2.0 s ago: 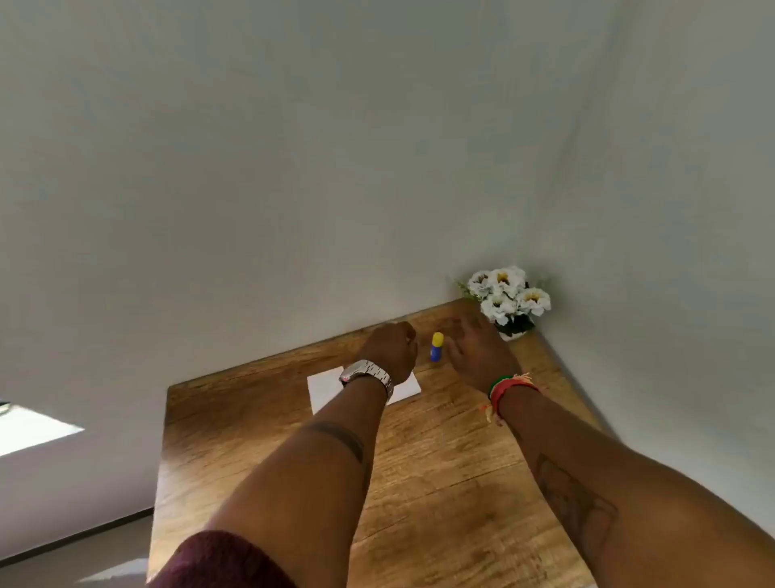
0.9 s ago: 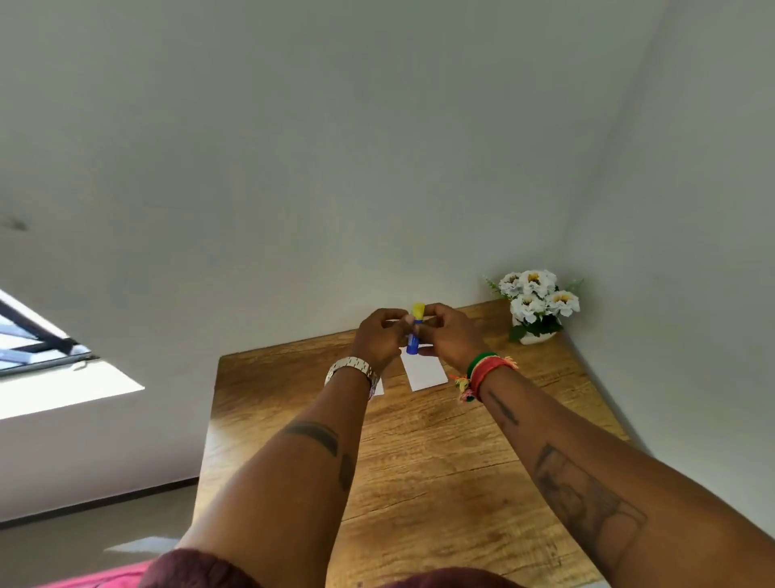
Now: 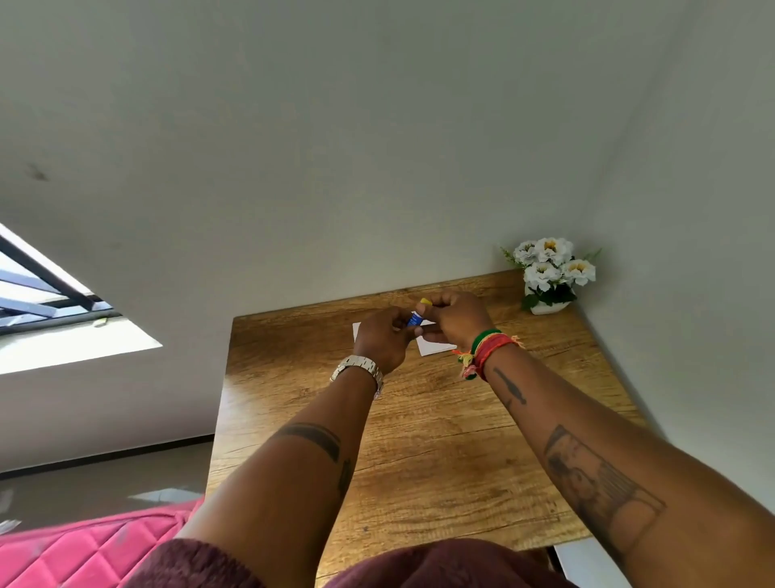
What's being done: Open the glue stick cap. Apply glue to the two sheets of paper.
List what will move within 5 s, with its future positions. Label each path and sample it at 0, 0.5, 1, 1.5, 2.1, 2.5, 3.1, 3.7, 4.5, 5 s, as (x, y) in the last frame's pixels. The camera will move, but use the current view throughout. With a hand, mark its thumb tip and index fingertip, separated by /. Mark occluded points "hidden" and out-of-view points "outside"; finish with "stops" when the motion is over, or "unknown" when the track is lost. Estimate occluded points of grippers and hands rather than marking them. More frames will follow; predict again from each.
blue glue stick: (413, 323) (447, 325) (465, 339) (422, 297) (385, 266) (394, 257) (392, 254) (391, 259) (391, 260) (400, 277)
yellow glue stick cap: (424, 306) (495, 324) (500, 349) hidden hidden hidden hidden hidden hidden hidden
left hand: (418, 327)/(412, 319) (450, 332)/(447, 325) (469, 341)/(463, 335) (429, 300)/(423, 299) (389, 266)/(382, 261) (399, 258)/(391, 253) (396, 256)/(386, 252) (396, 259)/(388, 256) (395, 259)/(388, 257) (378, 298)/(380, 288)
right hand: (418, 308)/(421, 305) (491, 327)/(491, 323) (497, 354)/(501, 334) (419, 323)/(428, 314) (395, 285)/(391, 285) (392, 282)/(394, 276) (394, 276)/(391, 275) (395, 280)/(391, 280) (396, 280)/(393, 275) (404, 288)/(402, 279)

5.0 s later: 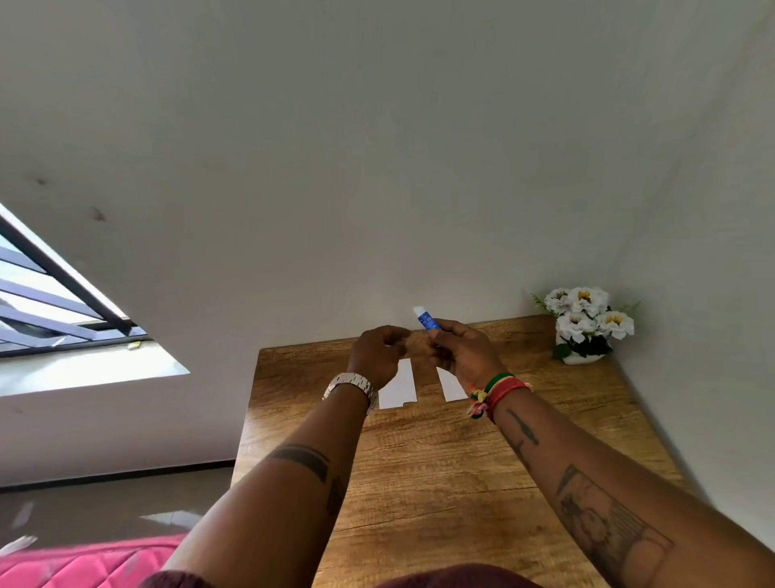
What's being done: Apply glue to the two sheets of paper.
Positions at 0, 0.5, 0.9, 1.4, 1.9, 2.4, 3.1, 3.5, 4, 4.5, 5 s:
blue glue stick: (429, 323) (423, 346) (422, 350) (415, 356) (419, 382) (440, 364) (427, 372) (424, 386) (441, 382) (434, 382) (422, 383)
white paper sheet with notched corner: (397, 383) (397, 383) (397, 377) (399, 379) (398, 378) (403, 384) (407, 393) (408, 394) (409, 392) (407, 404) (408, 404)
left hand: (406, 342)/(408, 331) (392, 382)/(393, 362) (398, 397)/(398, 369) (400, 399)/(396, 366) (401, 398)/(396, 363) (389, 397)/(386, 377) (401, 399)/(400, 387) (402, 398)/(401, 385) (396, 402)/(395, 386) (396, 400)/(391, 387) (400, 408)/(399, 385)
right hand: (432, 334)/(430, 324) (420, 352)/(421, 348) (418, 355)/(422, 357) (412, 362)/(414, 360) (415, 391)/(416, 384) (436, 367)/(437, 365) (423, 378)/(428, 376) (421, 393)/(419, 384) (434, 389)/(437, 386) (429, 390)/(427, 381) (419, 390)/(419, 382)

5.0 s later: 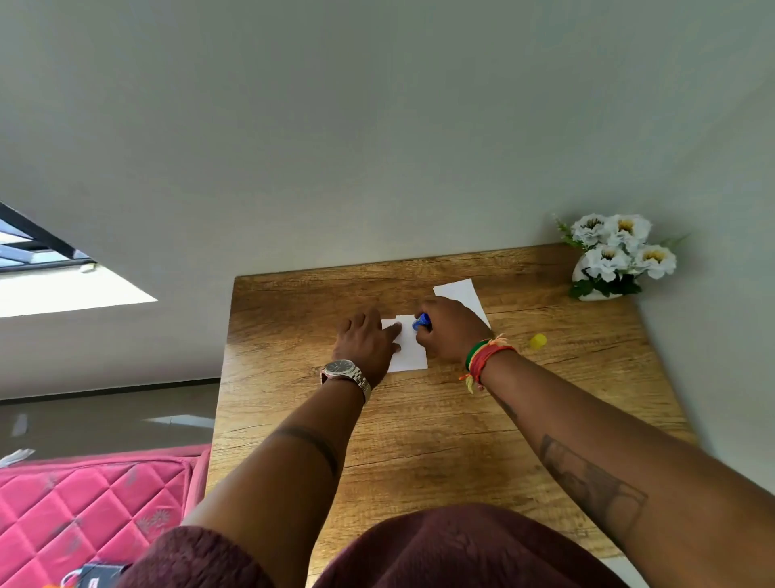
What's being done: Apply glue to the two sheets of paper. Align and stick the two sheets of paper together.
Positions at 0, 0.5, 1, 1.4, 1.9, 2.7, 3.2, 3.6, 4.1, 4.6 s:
blue glue stick: (423, 321) (427, 352) (435, 334) (407, 335) (408, 342) (439, 329) (443, 320) (449, 311) (460, 310) (563, 318)
left hand: (396, 346)/(395, 321) (395, 346)/(396, 322) (393, 339)/(393, 326) (382, 334)/(395, 322) (385, 339)/(395, 323) (392, 335)/(385, 321) (396, 340)/(396, 336) (437, 311)/(434, 306) (459, 308)/(457, 298) (516, 317)/(510, 301)
right hand: (418, 329)/(419, 319) (423, 361)/(422, 348) (427, 341)/(433, 338) (405, 340)/(401, 328) (405, 346)/(407, 339) (444, 337)/(439, 325) (446, 334)/(442, 321) (456, 321)/(446, 318) (456, 334)/(446, 324) (541, 323)/(546, 323)

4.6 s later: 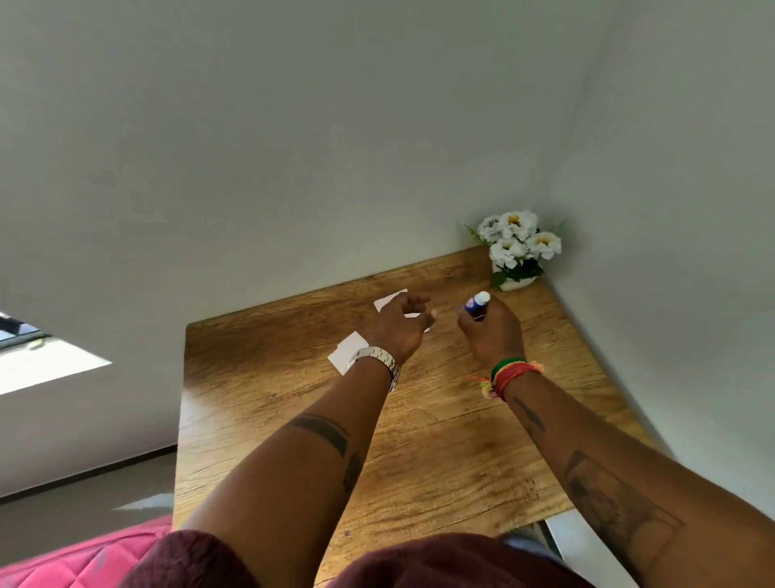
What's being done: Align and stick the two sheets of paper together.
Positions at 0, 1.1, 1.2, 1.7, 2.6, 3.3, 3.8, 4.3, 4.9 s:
blue glue stick: (477, 304) (496, 328) stops
white rectangular paper sheet: (395, 306) (395, 306) (397, 316) (398, 310) (393, 311) (353, 357) stops
left hand: (437, 311)/(430, 298) (393, 341)/(395, 335) (387, 338)/(389, 334) (391, 320)/(387, 313) (380, 320)/(378, 317) (329, 357)/(327, 361) stops
right hand: (461, 313)/(466, 312) (416, 339)/(428, 342) (408, 333)/(420, 337) (409, 312)/(425, 320) (410, 314)/(416, 322) (370, 349)/(372, 351) stops

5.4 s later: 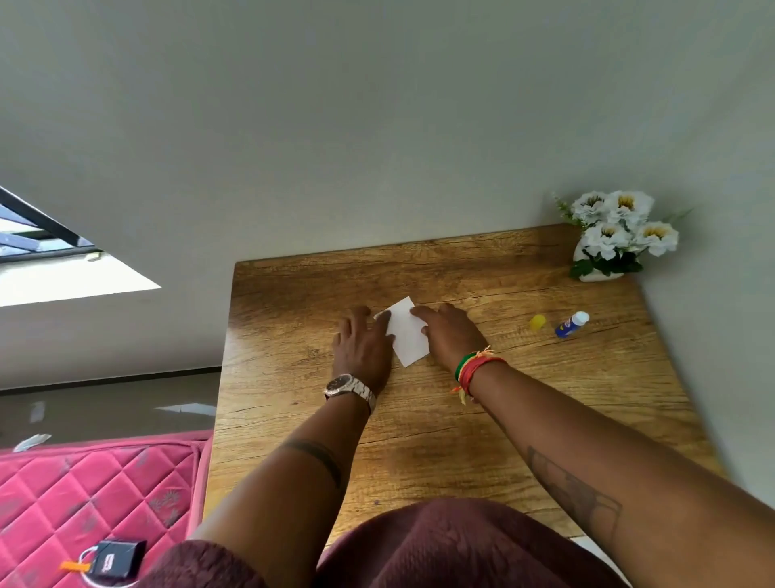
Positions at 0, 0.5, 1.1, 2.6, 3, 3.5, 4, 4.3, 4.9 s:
left hand: (391, 336)/(384, 314) (403, 351)/(385, 312) (401, 353)/(385, 313) (399, 349)/(395, 306) (399, 349)/(395, 306) (408, 377)/(408, 339) stops
right hand: (426, 324)/(413, 307) (419, 327)/(395, 296) (426, 346)/(402, 296) (415, 377)/(428, 332) (415, 377)/(435, 330) (416, 374)/(431, 328) (414, 374)/(430, 328) (419, 376)/(447, 328) (425, 360)/(439, 326)

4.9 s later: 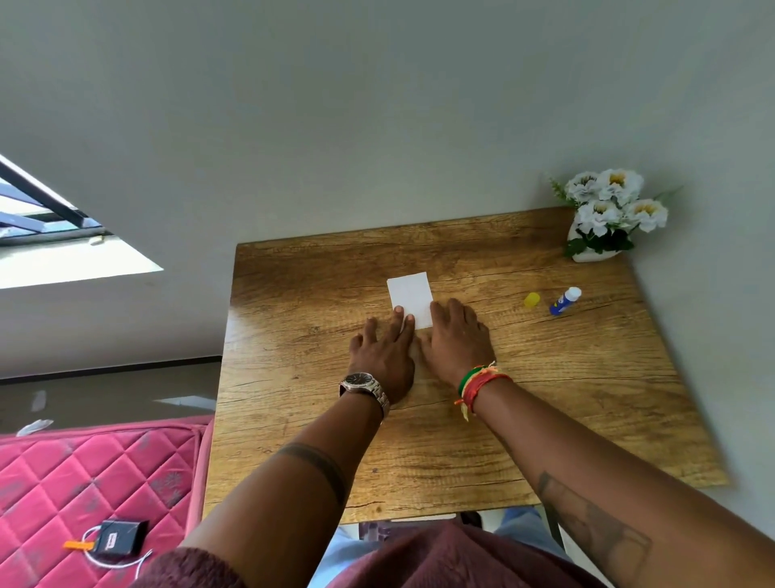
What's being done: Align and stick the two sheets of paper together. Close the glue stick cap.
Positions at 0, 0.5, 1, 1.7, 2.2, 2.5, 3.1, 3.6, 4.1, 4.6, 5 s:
white rectangular paper sheet: (412, 299) (408, 296) (413, 302) (411, 301) (412, 300) (411, 299) (410, 299) (408, 298) (433, 280) (440, 279) (440, 279)
left hand: (409, 352)/(410, 315) (407, 356)/(409, 316) (408, 354)/(410, 315) (407, 311)/(397, 276) (407, 310)/(399, 271) (399, 317)/(387, 267) (396, 320)/(384, 269) (377, 313)/(374, 303) (417, 292)/(416, 282) (494, 295)/(506, 294) (558, 307)/(561, 299)
right hand: (422, 335)/(436, 303) (406, 313)/(393, 277) (435, 298)/(431, 267) (424, 304)/(420, 273) (427, 313)/(421, 275) (428, 318)/(421, 273) (426, 322)/(422, 272) (428, 304)/(436, 307) (448, 297)/(450, 279) (524, 316)/(525, 325) (570, 314)/(580, 317)

